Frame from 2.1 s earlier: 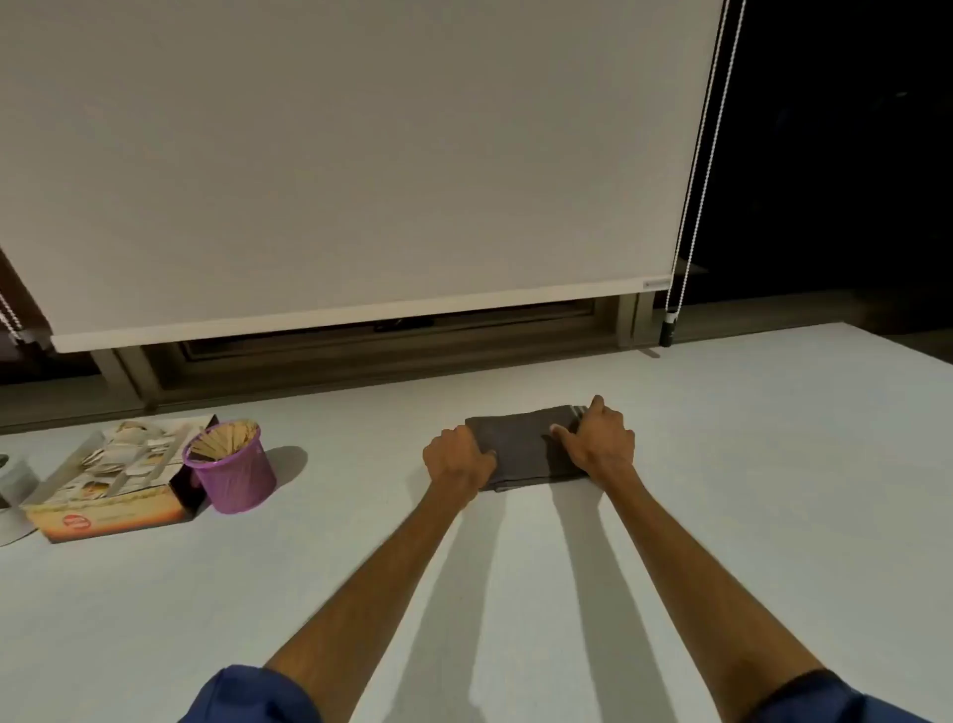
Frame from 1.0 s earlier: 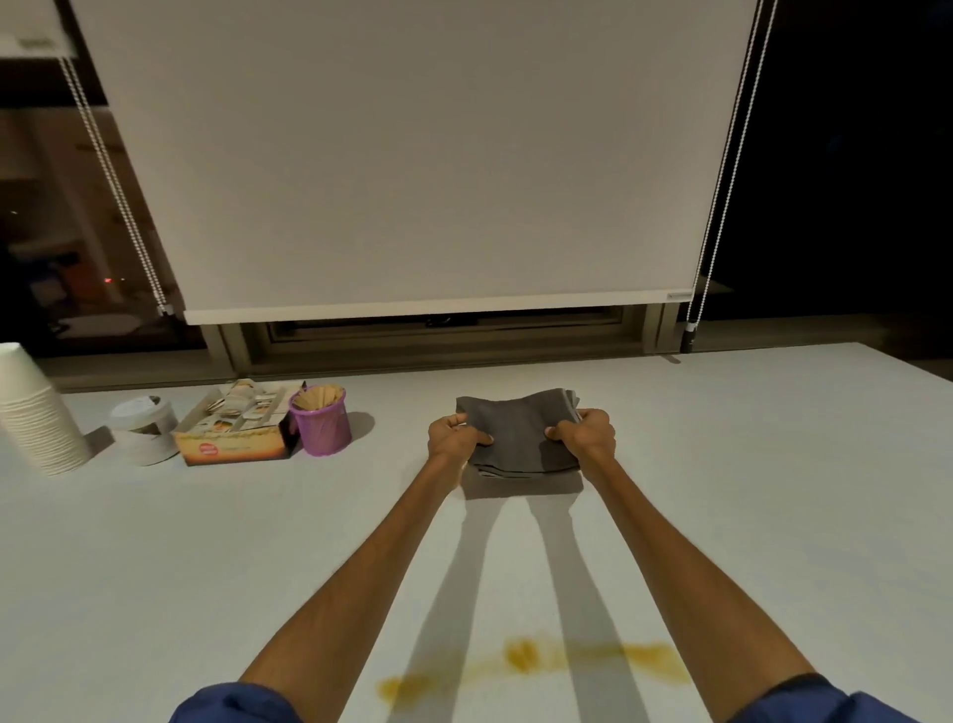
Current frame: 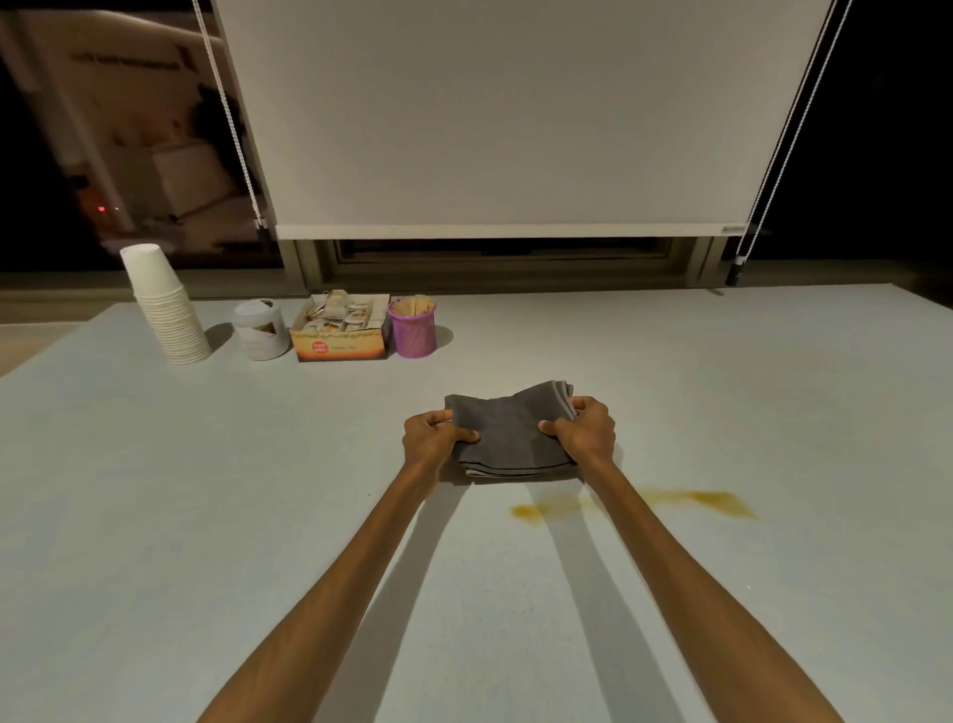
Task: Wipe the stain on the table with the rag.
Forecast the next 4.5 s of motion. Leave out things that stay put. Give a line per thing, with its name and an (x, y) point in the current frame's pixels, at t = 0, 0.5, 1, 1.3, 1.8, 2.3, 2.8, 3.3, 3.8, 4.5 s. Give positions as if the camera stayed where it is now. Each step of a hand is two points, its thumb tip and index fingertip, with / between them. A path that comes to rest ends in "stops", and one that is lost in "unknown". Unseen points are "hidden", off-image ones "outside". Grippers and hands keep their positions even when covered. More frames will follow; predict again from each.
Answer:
folded dark gray rag: (512, 432) (516, 444) (513, 468) (517, 481) (550, 484) (547, 518) (575, 502) (594, 515) (622, 505) (652, 509)
left hand: (478, 436)/(463, 425) (423, 459)/(411, 434) (416, 472)/(407, 440) (414, 473)/(407, 441) (419, 476)/(408, 444) (420, 497)/(409, 460) (436, 499)/(426, 463) (456, 494)/(445, 457) (465, 500)/(453, 463) (497, 487)/(486, 450)
right hand: (540, 422)/(567, 407) (473, 433)/(480, 409) (470, 463)/(475, 429) (471, 477)/(477, 441) (500, 475)/(512, 440) (504, 516)/(507, 471) (522, 487)/(532, 451) (546, 516)/(554, 466) (570, 496)/(579, 454) (602, 495)/(612, 455)

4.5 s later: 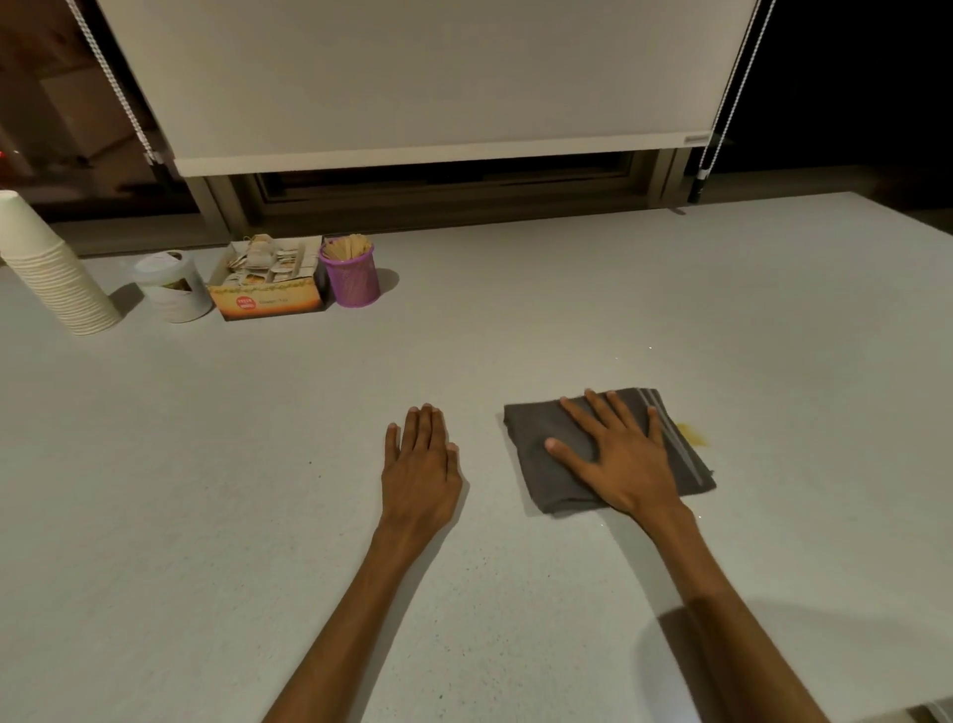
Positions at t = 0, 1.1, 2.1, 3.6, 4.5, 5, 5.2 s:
folded dark gray rag: (605, 449) (686, 434) (714, 470) (610, 440) (579, 441) (548, 464) (552, 466)
left hand: (445, 441)/(432, 403) (490, 430)/(478, 393) (534, 429)/(520, 397) (468, 413)/(462, 382) (395, 430)/(384, 398) (392, 429)/(373, 398) (393, 429)/(374, 398)
right hand: (554, 440)/(565, 396) (628, 420)/(645, 384) (655, 469)/(666, 419) (548, 441)/(560, 395) (522, 441)/(536, 397) (478, 479)/(495, 421) (480, 469)/(499, 415)

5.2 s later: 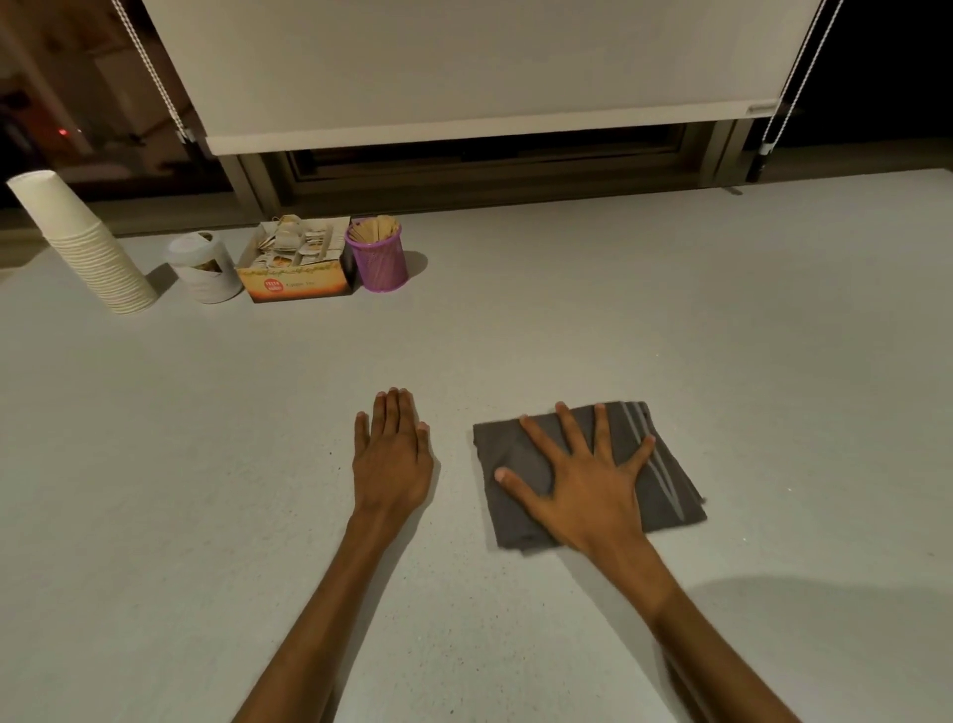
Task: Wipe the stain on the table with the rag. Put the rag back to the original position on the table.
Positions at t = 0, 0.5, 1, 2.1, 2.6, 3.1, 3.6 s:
folded dark gray rag: (582, 473) (555, 445) (541, 401) (546, 441) (561, 431) (604, 314) (642, 244)
left hand: (416, 424)/(398, 389) (415, 423)/(399, 390) (419, 424)/(399, 391) (478, 413)/(437, 401) (510, 385)/(493, 372) (550, 270)/(530, 250) (599, 212)/(582, 207)
right hand: (504, 472)/(528, 414) (484, 452)/(506, 398) (469, 397)/(499, 357) (578, 406)/(625, 383) (580, 409)/(603, 415) (658, 292)/(652, 282) (681, 209)/(679, 227)

